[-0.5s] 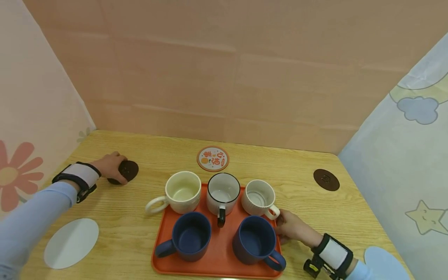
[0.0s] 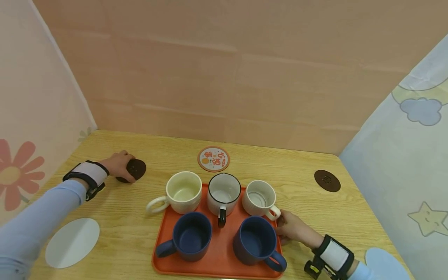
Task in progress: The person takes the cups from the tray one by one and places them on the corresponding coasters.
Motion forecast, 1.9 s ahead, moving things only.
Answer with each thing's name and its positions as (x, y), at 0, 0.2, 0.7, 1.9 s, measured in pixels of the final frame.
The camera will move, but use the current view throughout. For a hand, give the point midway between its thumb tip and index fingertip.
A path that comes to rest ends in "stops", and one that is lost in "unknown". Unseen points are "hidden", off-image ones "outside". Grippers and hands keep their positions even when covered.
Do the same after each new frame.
dark brown round coaster: (132, 170) (135, 170) (143, 167) hidden
left hand: (134, 171) (138, 170) (146, 169) unknown

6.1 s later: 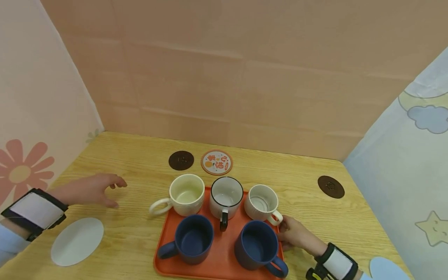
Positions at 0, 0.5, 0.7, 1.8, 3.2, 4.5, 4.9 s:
white round coaster: (78, 242) (78, 242) (78, 242) (78, 242) (79, 240) (107, 208) (114, 201)
left hand: (122, 200) (114, 213) (111, 217) (93, 236) (89, 244) (114, 211) (121, 203)

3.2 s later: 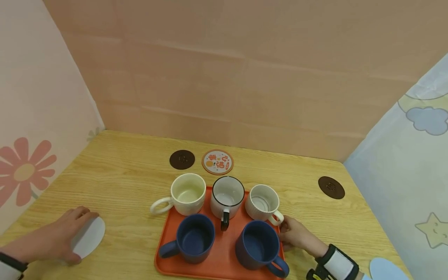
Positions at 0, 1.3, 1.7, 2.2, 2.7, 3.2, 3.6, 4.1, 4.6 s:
white round coaster: (81, 239) (109, 207) (115, 200) (123, 191) (128, 186) (133, 182) (135, 179) (137, 175) (141, 171)
left hand: (90, 242) (115, 210) (122, 202) (129, 194) (134, 189) (139, 183) (141, 180) (142, 176) (146, 172)

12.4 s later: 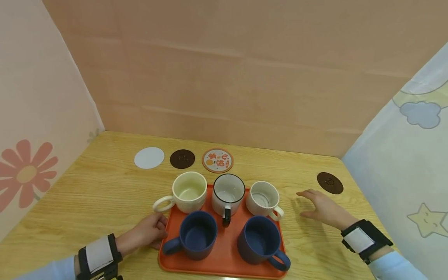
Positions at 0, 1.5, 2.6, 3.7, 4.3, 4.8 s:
right hand: (304, 207) (321, 180) (330, 173) (336, 183) (335, 186) (328, 192)

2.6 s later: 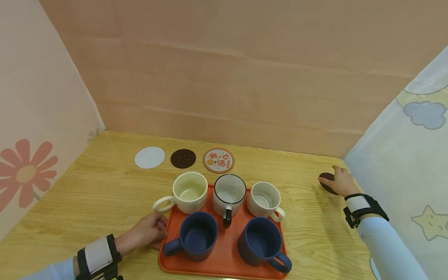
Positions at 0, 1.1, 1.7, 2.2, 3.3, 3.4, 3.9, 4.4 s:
dark brown round coaster: (331, 184) (331, 183) (332, 184) (326, 187) (304, 183) (302, 183) (292, 178) (283, 175)
right hand: (332, 173) (338, 184) (337, 187) (330, 193) (308, 185) (306, 185) (296, 181) (286, 178)

